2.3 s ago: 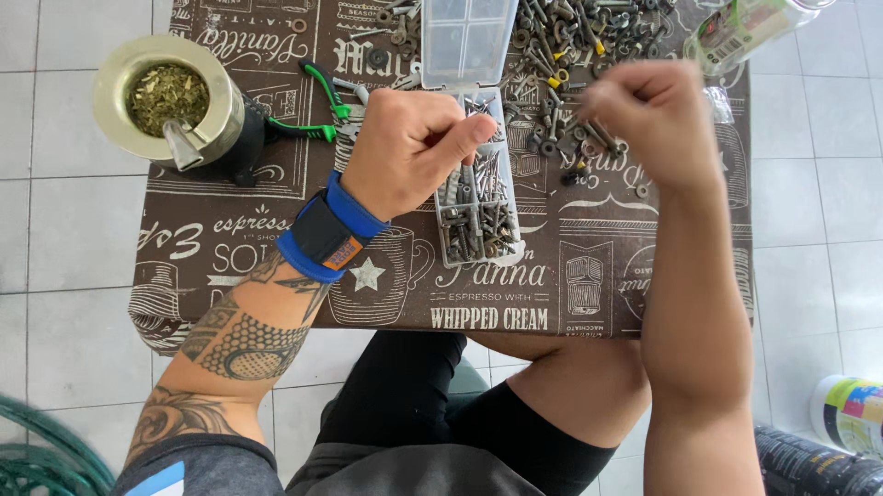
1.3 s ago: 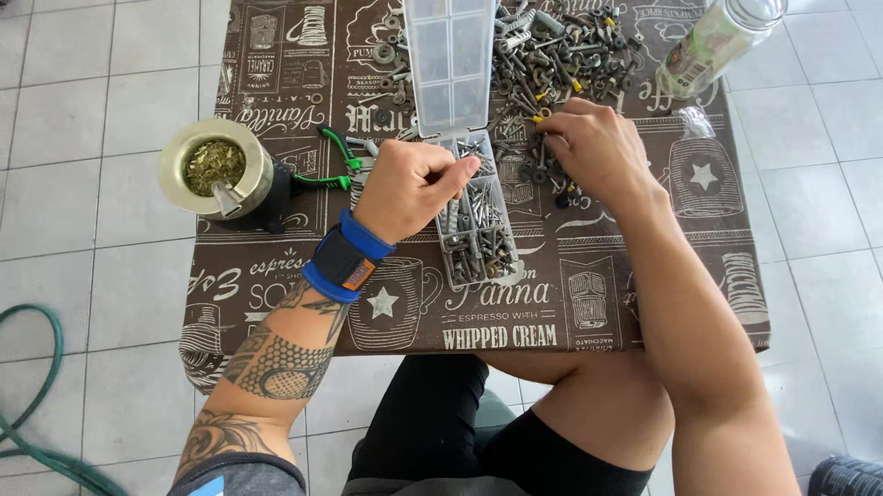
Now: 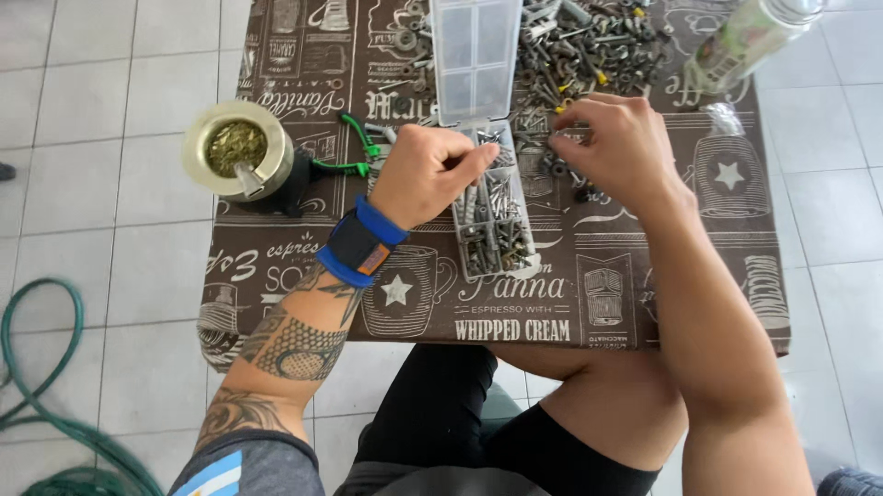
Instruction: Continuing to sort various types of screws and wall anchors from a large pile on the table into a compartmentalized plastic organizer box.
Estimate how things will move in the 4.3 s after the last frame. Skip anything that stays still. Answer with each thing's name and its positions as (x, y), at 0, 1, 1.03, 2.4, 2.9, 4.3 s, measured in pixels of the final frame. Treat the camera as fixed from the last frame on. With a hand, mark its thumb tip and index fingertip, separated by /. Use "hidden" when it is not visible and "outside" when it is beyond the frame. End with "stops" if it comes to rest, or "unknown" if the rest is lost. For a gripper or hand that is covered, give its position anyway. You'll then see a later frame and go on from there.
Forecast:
right hand: (555, 142)/(555, 133) (503, 250)/(507, 241) (503, 250)/(508, 242) (557, 140)/(540, 108) (548, 141)/(540, 111) (624, 131)/(594, 122)

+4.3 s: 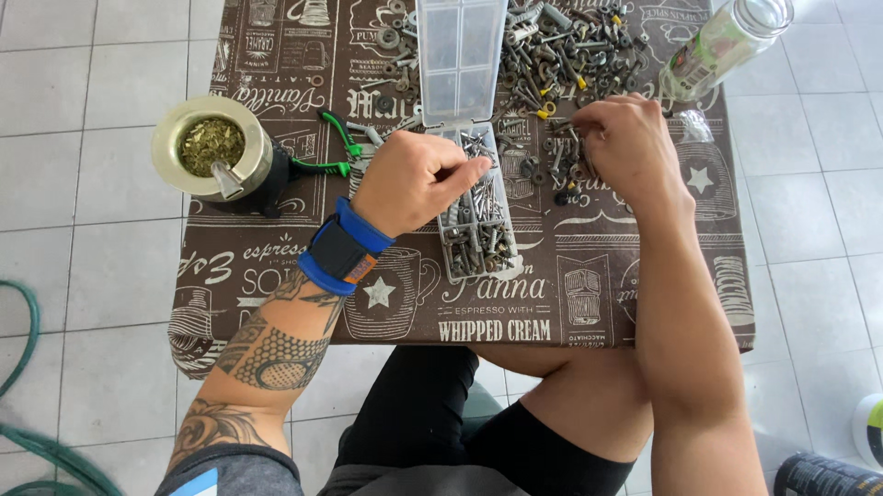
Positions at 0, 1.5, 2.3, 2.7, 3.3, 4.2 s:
small silver screw: hidden (563, 128) (509, 252) (497, 263) hidden hidden
right hand: (604, 136)/(575, 126) (561, 141)/(577, 137) (511, 260)/(508, 263) (500, 269)/(510, 272) (519, 179)/(534, 184) (523, 150)/(517, 141)

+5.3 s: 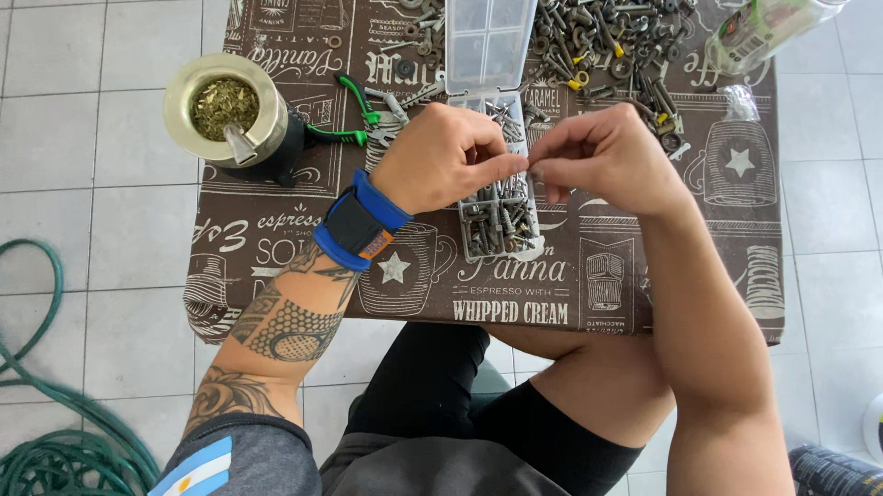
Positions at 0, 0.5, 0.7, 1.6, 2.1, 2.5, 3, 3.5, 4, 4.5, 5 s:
thin metal screw: (530, 168) (524, 144) hidden hidden hidden hidden hidden hidden hidden hidden hidden
gray flanged wall anchor: hidden hidden hidden (577, 134) (553, 116) (534, 132) (525, 174) (615, 77) hidden hidden hidden
left hand: (526, 161)/(498, 176) (517, 160)/(512, 161) (515, 135)/(502, 148) (508, 125)/(476, 155) (515, 140)/(510, 143) (518, 143)/(519, 143) (496, 123)/(503, 118) (474, 148)/(492, 161) (485, 139)/(493, 153) (487, 133)/(494, 144) (487, 139)/(495, 155)
right hand: (537, 181)/(530, 170) (530, 144)/(533, 141) (556, 127)/(557, 123) (585, 146)/(580, 133) (561, 130)/(554, 124) (539, 141)/(534, 132) (521, 173)/(531, 171) (628, 98)/(636, 86) (507, 180)/(518, 182) stops

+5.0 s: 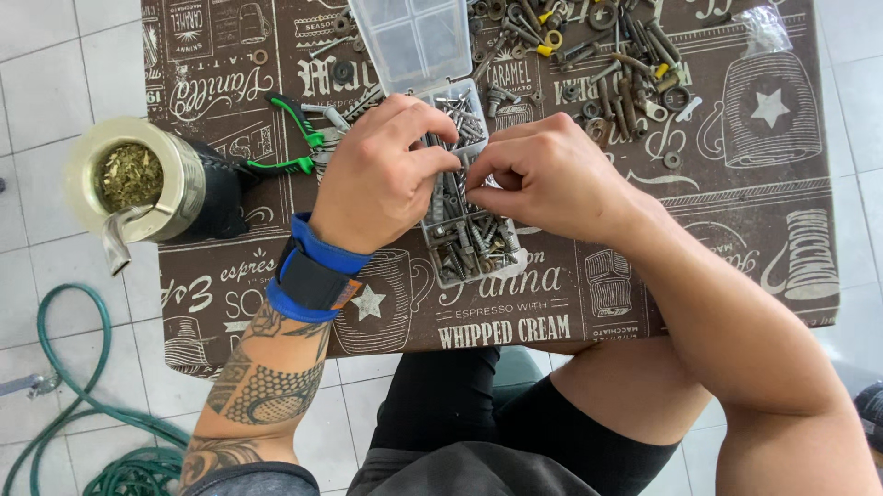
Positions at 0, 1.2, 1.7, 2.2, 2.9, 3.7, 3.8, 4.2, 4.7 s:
left hand: (435, 153)/(448, 169) (475, 167)/(481, 160) (363, 90)/(355, 49) (406, 103)/(363, 24) (308, 83)/(311, 16) (369, 83)/(378, 77) (374, 83)/(377, 75) (379, 81)/(371, 146) (413, 126)/(372, 181)
right hand: (471, 195)/(475, 200) (494, 188)/(491, 193) (616, 61)/(611, 66) (523, 127)/(518, 110) (519, 128)/(514, 113) (511, 138)/(508, 123) (510, 138)/(506, 125) (516, 138)/(507, 121) (582, 63)/(575, 36)

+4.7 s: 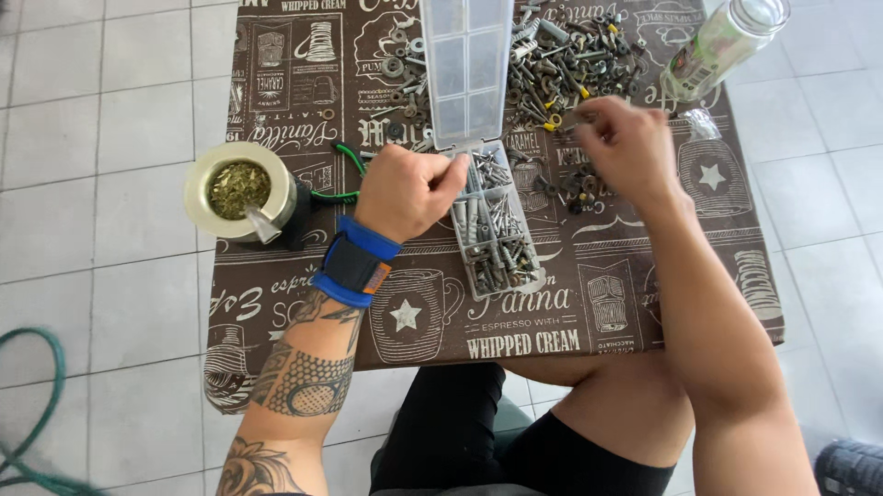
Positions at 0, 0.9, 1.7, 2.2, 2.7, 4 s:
slim silver screw: hidden hidden hidden hidden (577, 61) (518, 191)
left hand: (468, 164)/(428, 206) (481, 173)/(452, 200) (478, 172)/(451, 190) (477, 173)/(451, 189) (481, 176)/(453, 194) (516, 193)/(521, 188)
right hand: (578, 136)/(573, 118) (600, 68)/(595, 54) (593, 79)/(591, 80) (580, 84)/(579, 75) (584, 74)/(574, 62) (516, 203)/(519, 187)

